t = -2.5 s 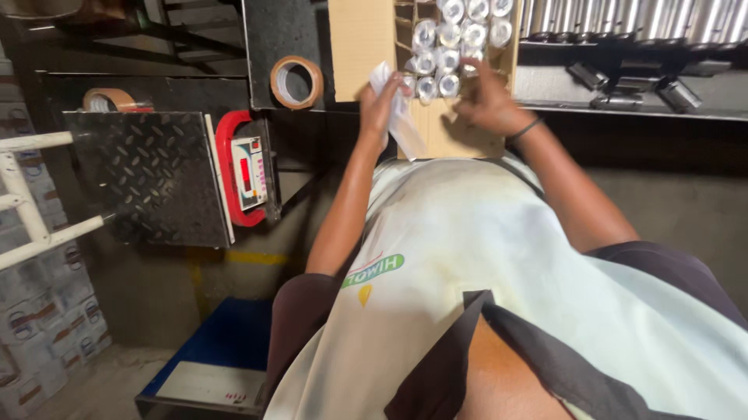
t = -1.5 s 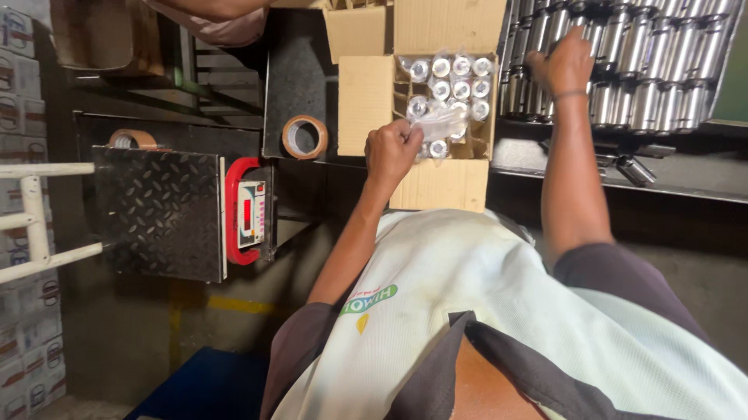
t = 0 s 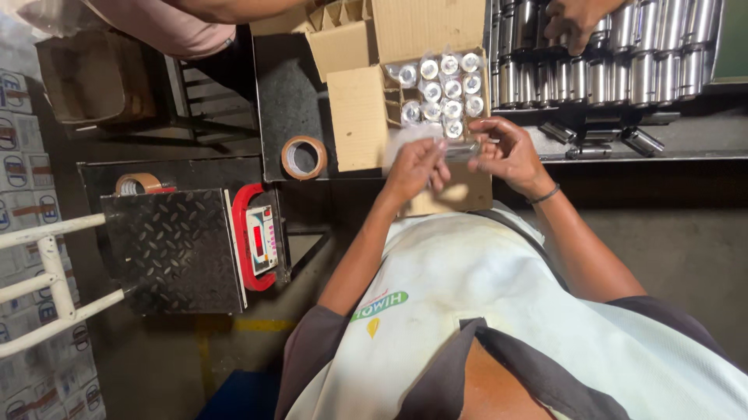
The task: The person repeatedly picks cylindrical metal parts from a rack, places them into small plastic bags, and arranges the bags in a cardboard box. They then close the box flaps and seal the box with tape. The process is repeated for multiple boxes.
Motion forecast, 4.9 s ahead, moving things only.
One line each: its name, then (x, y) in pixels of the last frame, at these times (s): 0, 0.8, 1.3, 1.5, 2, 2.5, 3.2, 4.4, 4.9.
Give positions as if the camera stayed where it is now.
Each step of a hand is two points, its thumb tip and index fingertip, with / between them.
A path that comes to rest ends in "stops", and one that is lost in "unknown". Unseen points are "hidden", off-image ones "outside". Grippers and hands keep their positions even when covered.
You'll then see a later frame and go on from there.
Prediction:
clear plastic bag: (418, 142) (446, 188) (460, 165) (453, 157) (453, 157) (453, 157) hidden hidden hidden
metal cylinder: (458, 149) (458, 189) (461, 163) (467, 161) stops
left hand: (447, 148)/(455, 162) (415, 161)/(416, 164) (402, 151)/(394, 151) (401, 138)/(395, 132) (407, 80)/(411, 53) (410, 89)/(412, 81) (344, 261)/(344, 257) (109, 119)/(122, 112) (301, 210)/(304, 210)
right hand: (471, 158)/(469, 129) (475, 186)/(468, 174) (455, 161)/(471, 143) (458, 162)/(476, 142) (465, 144)/(486, 145) (481, 134)/(490, 144) (486, 126)/(486, 121) (497, 142)/(539, 122) unknown

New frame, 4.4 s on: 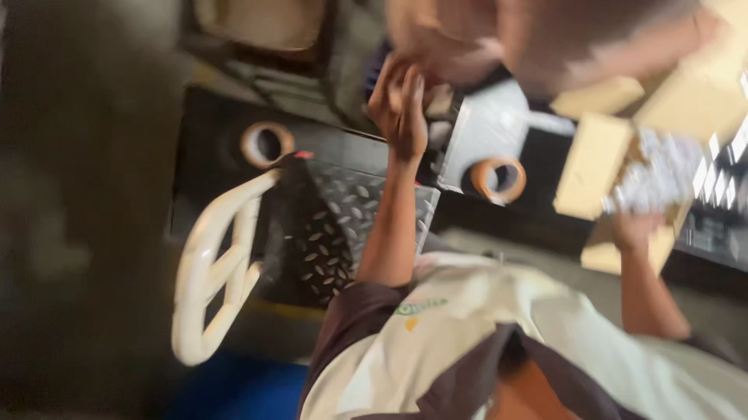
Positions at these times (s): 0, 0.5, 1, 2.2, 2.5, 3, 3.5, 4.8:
bundle of plastic bags: hidden hidden (600, 15) (610, 201) (624, 221) (666, 207) (656, 186) (579, 219)
left hand: (415, 67)/(417, 63) (458, 211)/(453, 211) (575, 181)/(574, 175) (631, 183)/(616, 177) (631, 203)/(628, 193) (664, 211)/(647, 203) (670, 189)/(649, 186) (587, 191)/(580, 179)

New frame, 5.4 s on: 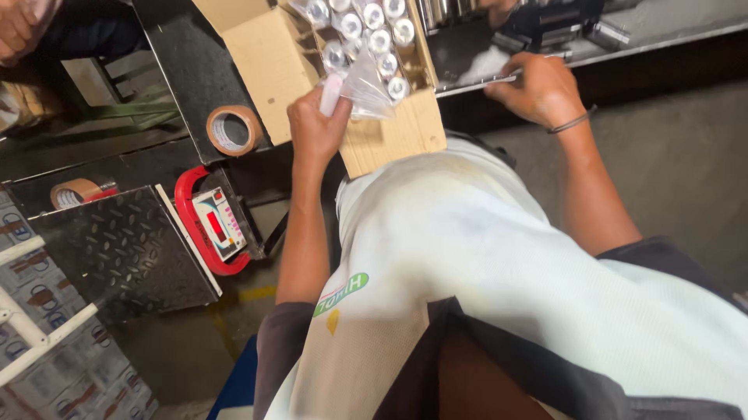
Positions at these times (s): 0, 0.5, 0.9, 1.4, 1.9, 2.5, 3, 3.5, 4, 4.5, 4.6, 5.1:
bundle of plastic bags: (337, 93) (370, 56) (374, 43) (326, 154) (330, 145) (354, 66) (345, 60) (369, 81) (324, 141) (324, 122) (336, 107) (367, 74)
metal cylinder: hidden outside (419, 47) (318, 69) (311, 53) (311, 63) (310, 73) stops
metal cylinder: hidden hidden hidden hidden hidden hidden outside (384, 62) (306, 32) (308, 44) stops
left hand: (344, 94)/(334, 100) (379, 61)/(373, 49) (392, 51)/(383, 40) (307, 117)/(317, 128) (324, 121)/(328, 111) (373, 61)/(366, 55) (361, 64)/(350, 68) (362, 74)/(365, 66) (308, 101)/(313, 101) (318, 92)/(324, 79) (323, 81)/(330, 67) (385, 78)/(389, 78)
right hand: (492, 87)/(508, 63) outside (456, 33)/(454, 33) (342, 73)/(336, 55) (325, 46)/(307, 23) (393, 76)/(404, 58) outside (398, 46)/(392, 39) (301, 23)/(299, 11) (327, 81)/(325, 60) (344, 85)/(339, 67) (402, 87)/(404, 38)

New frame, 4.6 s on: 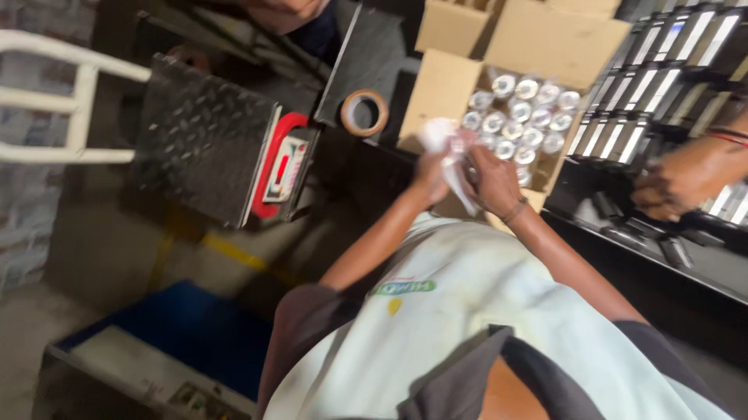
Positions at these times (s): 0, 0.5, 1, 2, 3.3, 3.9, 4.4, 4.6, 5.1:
bundle of plastic bags: (451, 163) (500, 160) (501, 144) (418, 185) (489, 142) (433, 183) (420, 189) (426, 183) (415, 184)
metal cylinder: hidden hidden hidden hidden (606, 155) (495, 110) (495, 105) hidden hidden
left hand: (458, 140)/(467, 134) (510, 172)/(509, 174) (505, 145)/(494, 143) (432, 158)/(433, 154) (500, 148)/(491, 146) (445, 149)/(445, 163) (430, 153)/(430, 159) (436, 149)/(435, 153) (425, 151)/(425, 158)
right hand: (472, 154)/(479, 140) (521, 187)/(545, 157) unknown

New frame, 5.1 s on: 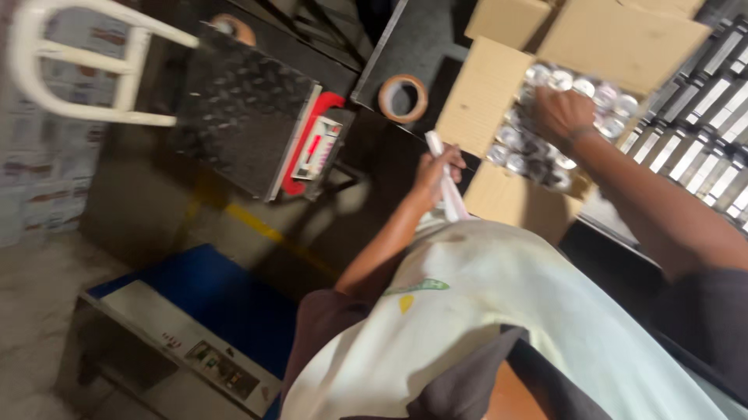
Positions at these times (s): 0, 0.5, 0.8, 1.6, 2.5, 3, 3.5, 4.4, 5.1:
bundle of plastic bags: (445, 175) (465, 173) (502, 168) (533, 154) (529, 169) (520, 182) (512, 194) (519, 144) (543, 162)
metal cylinder: hidden hidden hidden (631, 200) (568, 208) hidden hidden (574, 198) (574, 198)
left hand: (460, 143)/(459, 150) (486, 162)/(493, 155) (511, 153)/(520, 142) (547, 160)/(534, 162) (569, 158)/(572, 156) unknown
right hand: (538, 107)/(547, 94) (529, 106)/(557, 96) (521, 172)/(535, 167) (645, 180)/(627, 184) (607, 192)/(595, 178) unknown

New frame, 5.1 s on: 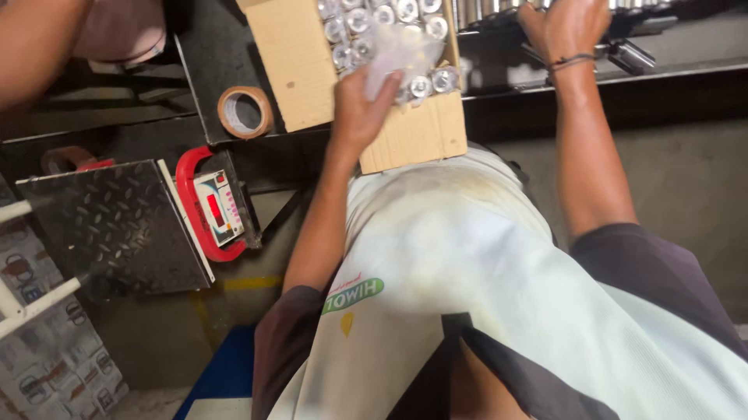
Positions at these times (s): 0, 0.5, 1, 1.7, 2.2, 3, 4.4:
cardboard box: (372, 61) (372, 61) (372, 61) (356, 38) (357, 99) (362, 112) (343, 126)
brown tape roll: (244, 112) (244, 112) (244, 112) (244, 112) (244, 112) (244, 112) (384, 95)
bundle of plastic bags: (383, 72) (394, 114) (332, 144) (361, 112) (280, 83) (323, 122) (333, 143)
metal cylinder: (549, 12) (427, 98) (441, 45) (448, 56) hidden hidden hidden
left hand: (393, 72)/(388, 66) (411, 92)/(412, 95) (350, 125)/(353, 136) (365, 113)/(366, 113) (328, 109)/(253, 60) (351, 103)/(346, 79) (391, 123)/(382, 92)
right hand: (532, 6)/outside (445, 95)/(439, 67) (455, 42)/(453, 32) (487, 83)/(459, 93) (400, 71)/(429, 5) (380, 156)/(402, 87) (389, 110)/(386, 90)

